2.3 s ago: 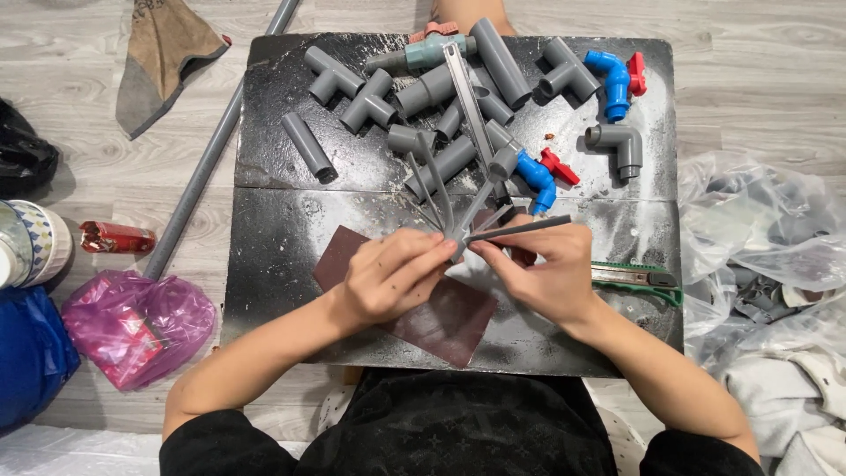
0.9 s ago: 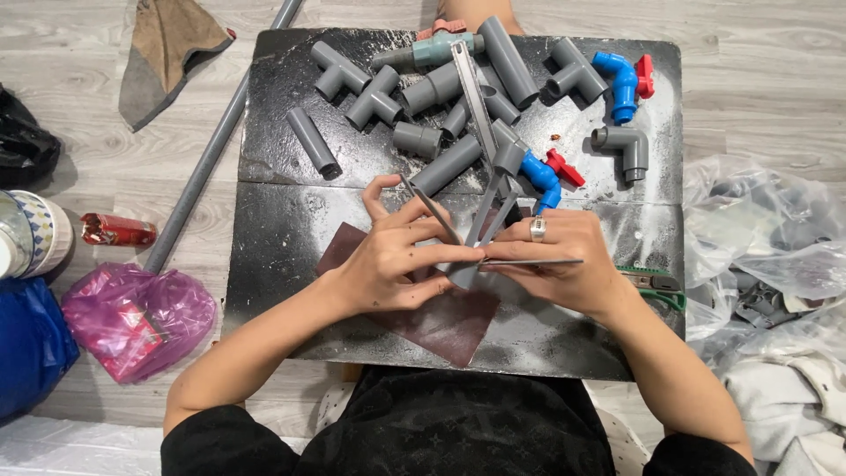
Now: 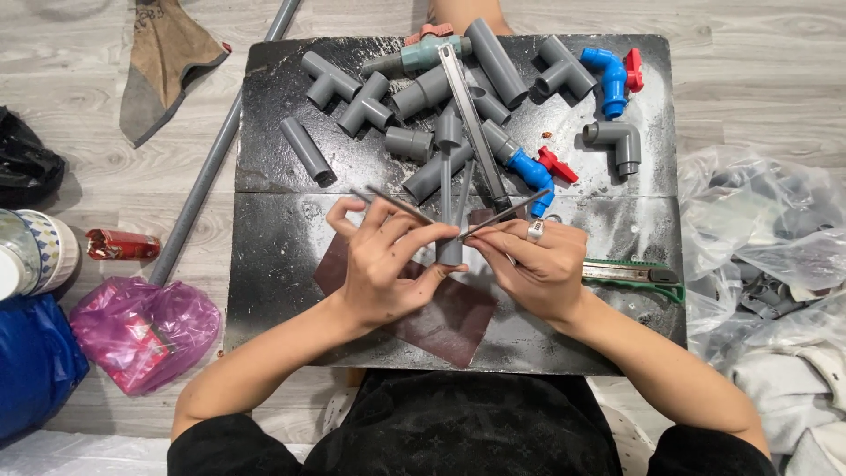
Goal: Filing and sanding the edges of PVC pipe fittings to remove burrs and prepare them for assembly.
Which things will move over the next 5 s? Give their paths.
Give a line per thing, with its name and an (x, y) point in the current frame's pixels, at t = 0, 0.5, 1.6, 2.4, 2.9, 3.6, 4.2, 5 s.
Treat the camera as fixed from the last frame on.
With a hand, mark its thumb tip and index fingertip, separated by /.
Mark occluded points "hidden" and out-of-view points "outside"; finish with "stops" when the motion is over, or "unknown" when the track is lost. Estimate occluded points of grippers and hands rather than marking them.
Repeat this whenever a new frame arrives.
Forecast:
gray PVC pipe cut into splayed strips: (449, 218) (446, 206) (469, 207) (460, 253) (458, 250) (473, 229) stops
left hand: (459, 255)/(456, 229) (458, 263)/(443, 214) (449, 231)/(448, 206) (453, 300)/(446, 254) (456, 287)/(446, 262) (460, 266)/(447, 234) (441, 247)/(441, 236) (438, 246)/(420, 249)
right hand: (478, 230)/(478, 243) (490, 212)/(516, 173) (480, 214)/(481, 208) (459, 268)/(471, 262) (456, 266)/(471, 260) (469, 241)/(485, 238) (475, 235)/(491, 229) (448, 253)/(484, 237)

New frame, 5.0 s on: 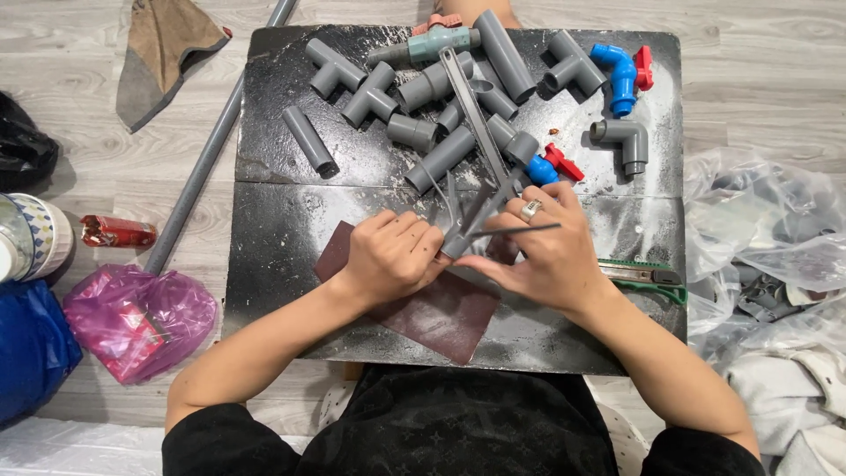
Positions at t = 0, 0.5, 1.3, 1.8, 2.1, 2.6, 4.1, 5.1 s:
gray PVC pipe cut into splayed strips: (477, 221) (487, 229) (481, 206) (472, 199) (472, 199) (477, 204) (465, 181) (474, 179)
left hand: (445, 241)/(426, 243) (471, 257)/(456, 274) (459, 236)/(467, 246) (457, 237)/(464, 239) (449, 228)/(463, 232) (460, 230)/(465, 257) (442, 203)/(438, 175) (414, 182)/(414, 166)
right hand: (456, 248)/(493, 232) (462, 256)/(505, 241) (478, 247)/(493, 224) (477, 246)/(487, 224) (471, 238)/(487, 218) (498, 223)/(503, 228) (534, 179)/(554, 143) (525, 180)/(528, 167)

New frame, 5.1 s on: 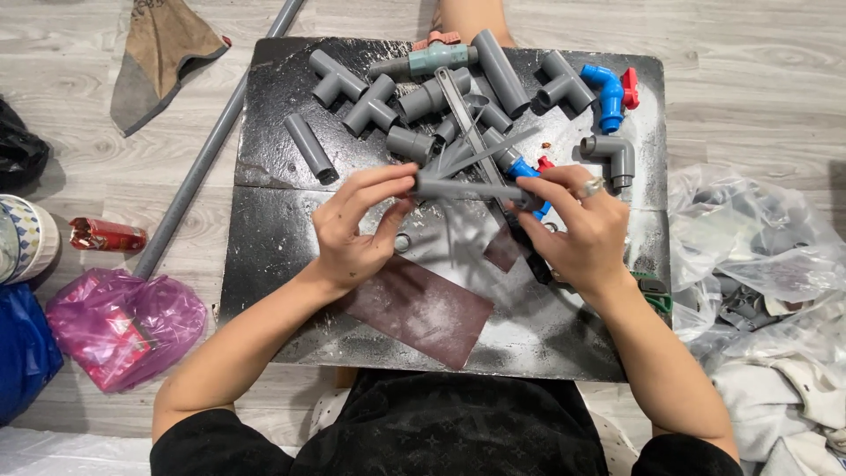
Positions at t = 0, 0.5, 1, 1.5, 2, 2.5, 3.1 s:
gray PVC pipe cut into splayed strips: (469, 189) (535, 119) (521, 154) (471, 172) (390, 152) (390, 139) (438, 184)
gray PVC elbow fitting: (615, 153) (615, 153) (615, 153) (615, 153) (615, 153) (611, 136) hidden
left hand: (413, 191)/(414, 176) (424, 198)/(430, 176) (422, 201)/(424, 157) (454, 246)/(455, 218) (417, 189)/(417, 179) (411, 180)/(412, 165) (435, 240)/(435, 219)
right hand: (517, 191)/(520, 179) (519, 188)/(528, 162) (507, 216)/(495, 179) (483, 241)/(455, 224) (550, 182)/(534, 165) (618, 169)/(621, 126) (449, 245)/(453, 226)

